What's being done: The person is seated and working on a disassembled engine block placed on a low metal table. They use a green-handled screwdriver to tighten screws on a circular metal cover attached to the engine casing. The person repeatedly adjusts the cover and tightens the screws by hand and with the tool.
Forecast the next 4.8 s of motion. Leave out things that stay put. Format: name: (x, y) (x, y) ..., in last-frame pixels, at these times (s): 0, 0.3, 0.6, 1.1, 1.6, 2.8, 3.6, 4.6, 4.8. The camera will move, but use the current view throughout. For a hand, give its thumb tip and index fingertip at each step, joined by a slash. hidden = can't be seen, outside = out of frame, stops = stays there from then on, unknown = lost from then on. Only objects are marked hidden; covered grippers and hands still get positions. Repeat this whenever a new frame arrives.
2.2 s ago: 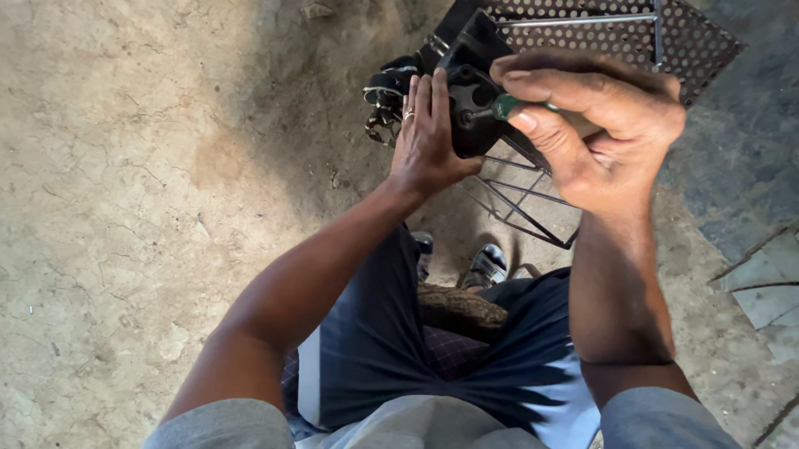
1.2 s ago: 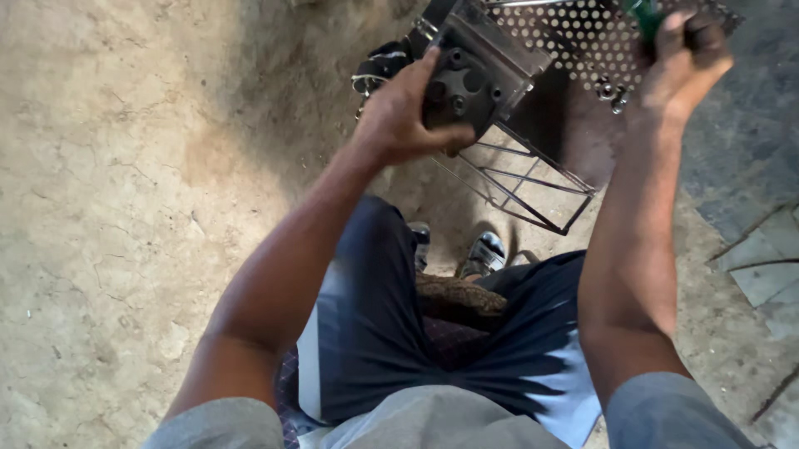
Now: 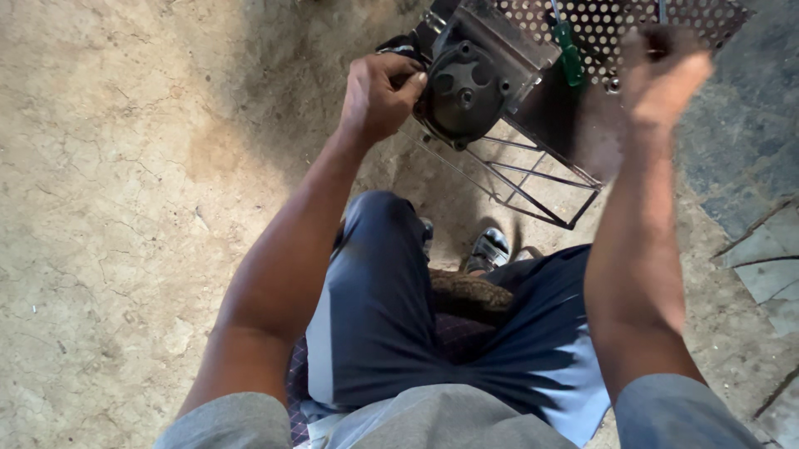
left hand: (420, 78)/(419, 70) (422, 85)/(418, 78) (427, 81)/(420, 75) (429, 79)/(422, 72) (434, 77)/(429, 65) (447, 113)/(447, 47) (447, 115)/(449, 48) (456, 123)/(447, 39) (472, 157)/(449, 35)
right hand: (636, 41)/(644, 30) (731, 81)/(743, 62) (657, 88)/(667, 71) (629, 94)/(654, 87) (663, 83)/(672, 83) (500, 89)/(505, 75) (492, 90)/(509, 83) (502, 93)/(508, 78) (501, 93)/(511, 81)

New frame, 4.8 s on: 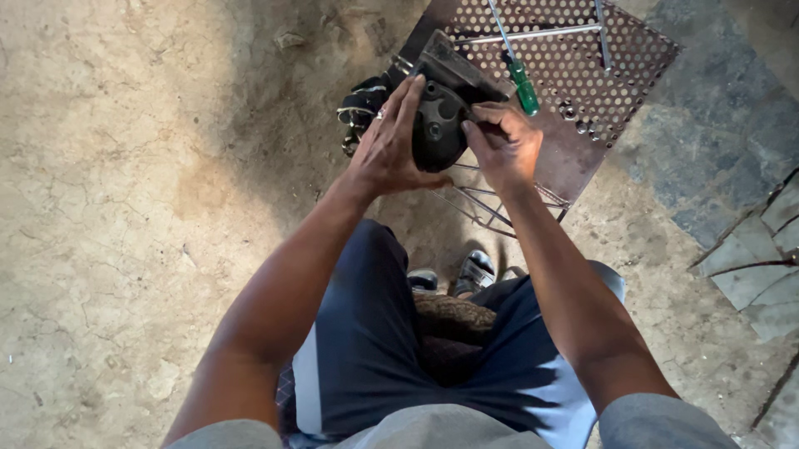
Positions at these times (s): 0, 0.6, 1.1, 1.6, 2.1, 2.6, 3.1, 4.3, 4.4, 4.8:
left hand: (447, 183)/(417, 76) (440, 177)/(419, 78) (444, 172)/(415, 77) (437, 174)/(414, 77) (450, 170)/(408, 80) (448, 166)/(404, 83) stops
right hand: (469, 124)/(477, 113) (468, 124)/(478, 118) (469, 122)/(478, 116) (470, 126)/(474, 112) (518, 113)/(511, 102) (476, 124)/(473, 101) (468, 126)/(469, 116) stops

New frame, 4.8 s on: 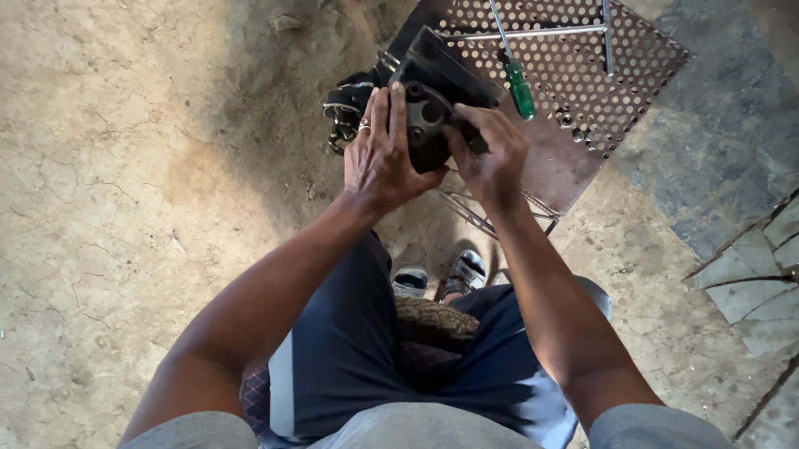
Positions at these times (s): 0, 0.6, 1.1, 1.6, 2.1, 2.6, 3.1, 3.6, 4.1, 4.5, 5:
left hand: (440, 168)/(391, 81) (440, 172)/(393, 83) (441, 174)/(394, 81) (443, 173)/(393, 83) (441, 174)/(394, 81) (419, 193)/(393, 78) stops

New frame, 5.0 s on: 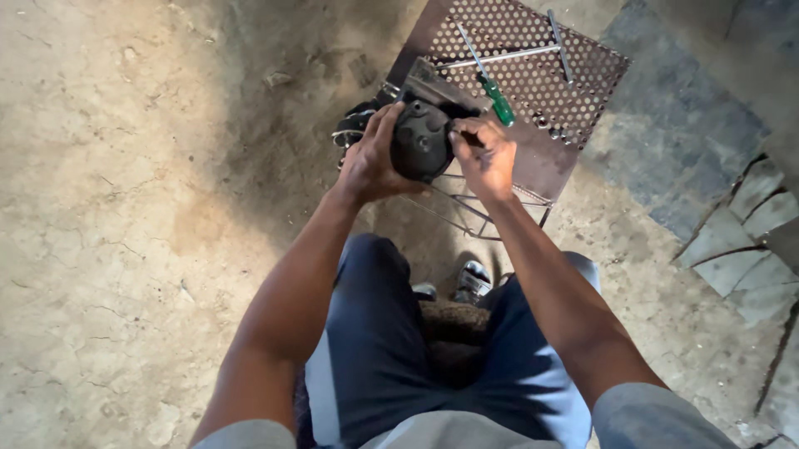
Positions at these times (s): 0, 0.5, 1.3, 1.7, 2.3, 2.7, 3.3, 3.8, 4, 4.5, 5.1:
dark metal bolt: hidden hidden hidden hidden hidden hidden hidden hidden hidden (558, 127) (493, 138)
right hand: (454, 134)/(457, 124) (457, 129)/(464, 125) (459, 133)/(463, 123) (461, 136)/(466, 125) (464, 134)/(465, 123) (462, 135)/(462, 121) (459, 132)/(463, 123) (455, 128)/(463, 121) (461, 132)/(468, 125) (558, 137)/(565, 115) (554, 124)/(545, 114)

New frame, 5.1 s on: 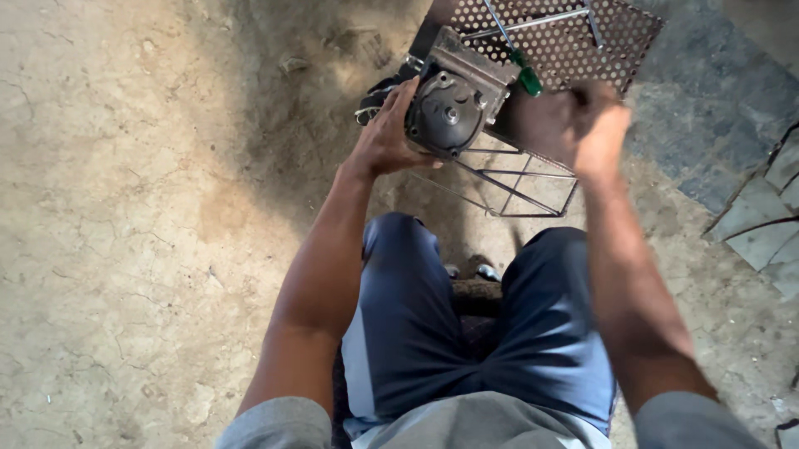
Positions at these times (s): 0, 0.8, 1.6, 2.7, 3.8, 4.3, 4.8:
dark metal bolt: (513, 114) (406, 133) (416, 133) stops
left hand: (438, 166)/(413, 75) (435, 163)/(412, 81) (417, 141)/(400, 126) (420, 139)/(406, 125) (422, 144)/(413, 123) (416, 137)/(420, 125) (418, 144)/(415, 129)
right hand: (577, 97)/(567, 87) (415, 146)/(411, 131) (491, 125)/(494, 113) (478, 108)/(484, 95) stops

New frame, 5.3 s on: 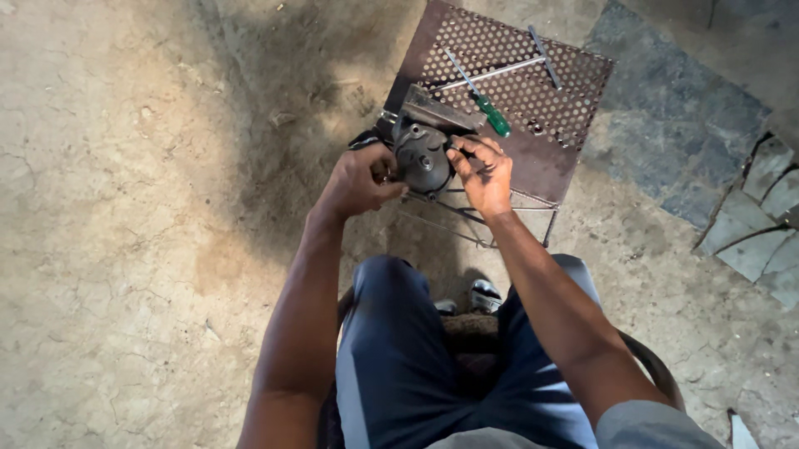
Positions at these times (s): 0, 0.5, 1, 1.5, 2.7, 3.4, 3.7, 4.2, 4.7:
long steel bolts: hidden hidden hidden hidden hidden (562, 134) (568, 135) (484, 141) (431, 146)
left hand: (398, 184)/(391, 171) (393, 187)/(381, 175) (391, 187)/(391, 171) (395, 183)/(387, 176) (397, 177)/(384, 172) (395, 171)/(384, 169) (396, 167)/(387, 165) (438, 160)/(427, 140) (418, 152)/(414, 143)
right hand: (451, 152)/(456, 140) (448, 152)/(453, 139) (446, 153)/(452, 138) (447, 150)/(453, 139) (565, 135)/(571, 127) (561, 135)/(573, 132) (566, 135)/(583, 131) (499, 137)/(493, 137) (456, 143)/(451, 142)

